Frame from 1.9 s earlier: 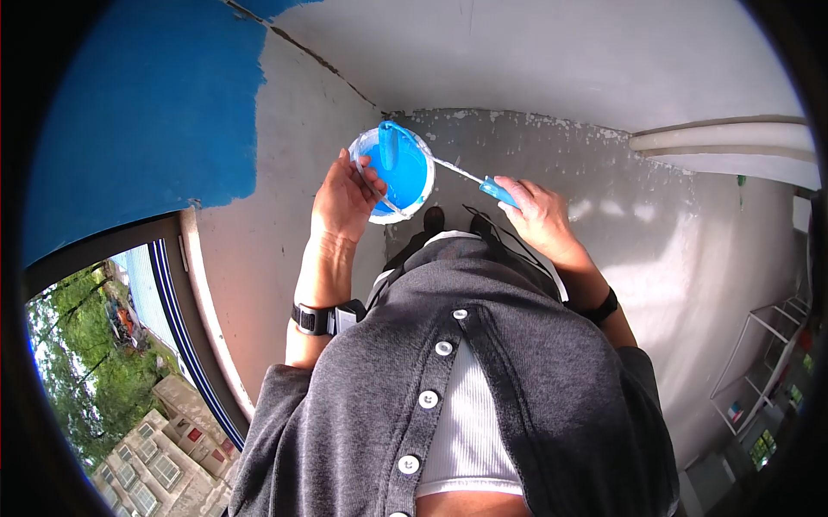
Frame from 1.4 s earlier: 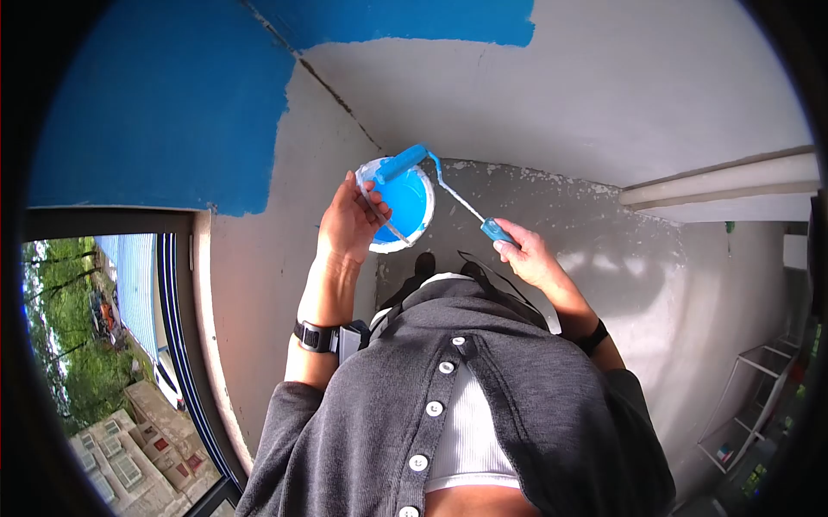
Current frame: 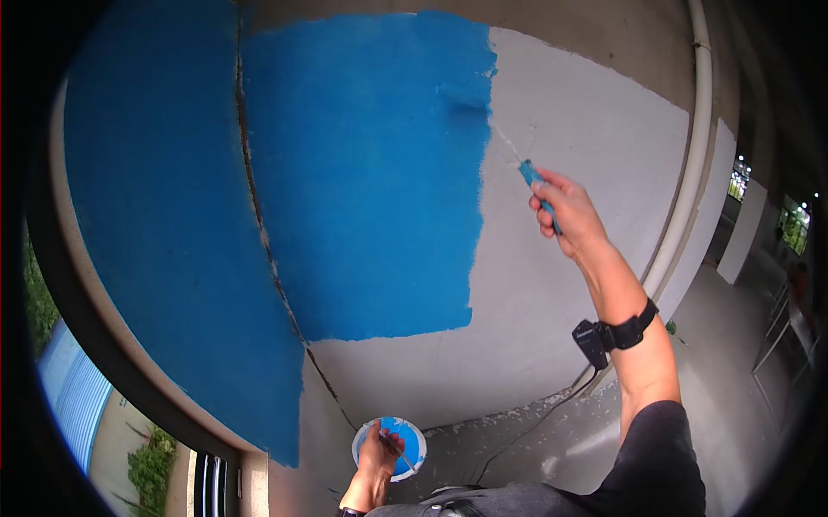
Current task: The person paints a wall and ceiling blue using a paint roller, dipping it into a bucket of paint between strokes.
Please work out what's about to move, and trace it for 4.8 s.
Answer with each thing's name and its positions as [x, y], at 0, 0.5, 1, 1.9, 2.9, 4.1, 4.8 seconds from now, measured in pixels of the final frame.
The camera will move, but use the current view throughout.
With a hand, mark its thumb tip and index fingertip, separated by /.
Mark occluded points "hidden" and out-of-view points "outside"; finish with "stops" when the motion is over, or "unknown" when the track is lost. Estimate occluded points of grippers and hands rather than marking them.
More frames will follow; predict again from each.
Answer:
small paint roller with blue handle: [499, 133] [491, 66] [486, 138] [472, 95] [433, 103] [368, 57] [357, 135]
white bucket of blue paint: [391, 447] [386, 457] [386, 453] [385, 473] [379, 482] [367, 489] [366, 491]
left hand: [373, 422]/[386, 431] [365, 430]/[377, 440] [366, 432]/[379, 440] [365, 451]/[380, 460] [360, 460]/[374, 468] [349, 468]/[361, 475] [347, 471]/[361, 478]
right hand: [536, 186]/[531, 173] [512, 118]/[519, 100] [503, 200]/[511, 176] [491, 150]/[499, 126] [451, 159]/[462, 133] [384, 106]/[398, 79] [378, 202]/[385, 167]

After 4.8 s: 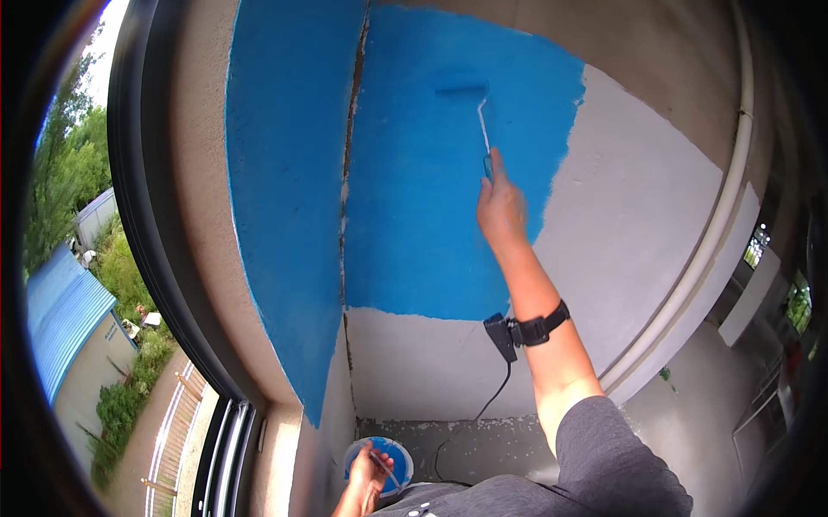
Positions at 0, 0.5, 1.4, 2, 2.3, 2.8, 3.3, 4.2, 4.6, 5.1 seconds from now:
small paint roller with blue handle: [483, 123] [468, 155] [459, 166] [445, 177] [463, 216] [430, 169] [519, 229] [534, 287] [547, 256] [551, 243]
white bucket of blue paint: [380, 465] [376, 466] [375, 473] [384, 469] [380, 464] [379, 465] [395, 456] [410, 452] [430, 450] [422, 454]
left hand: [366, 442]/[378, 451] [362, 444]/[373, 452] [357, 452]/[369, 460] [365, 449]/[376, 457] [365, 448]/[375, 455] [364, 446]/[373, 453] [374, 436]/[382, 443] [387, 435]/[394, 441] [401, 433]/[412, 441] [395, 432]/[405, 442]
right hand: [487, 184]/[499, 156] [468, 229]/[481, 197] [468, 231]/[474, 200] [473, 234]/[469, 206] [485, 276]/[484, 251] [460, 228]/[454, 202] [527, 289]/[535, 266] [535, 335]/[546, 315] [538, 321]/[551, 297] [542, 300]/[554, 281]

